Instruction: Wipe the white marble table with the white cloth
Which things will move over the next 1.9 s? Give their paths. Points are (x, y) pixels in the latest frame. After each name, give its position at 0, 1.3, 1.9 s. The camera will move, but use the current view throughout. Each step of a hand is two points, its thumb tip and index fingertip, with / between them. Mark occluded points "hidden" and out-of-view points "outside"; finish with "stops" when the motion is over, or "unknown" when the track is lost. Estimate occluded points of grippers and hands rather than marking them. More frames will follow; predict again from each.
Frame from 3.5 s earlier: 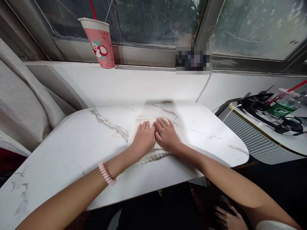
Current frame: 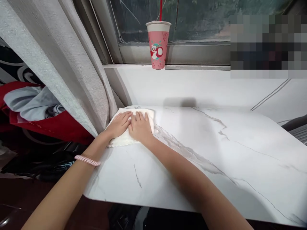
white cloth: (130, 127) (161, 116) (184, 128)
left hand: (130, 119)/(133, 114) (165, 107)/(162, 105) (184, 121)/(181, 115)
right hand: (130, 123)/(133, 114) (165, 110)/(161, 106) (187, 123)/(182, 116)

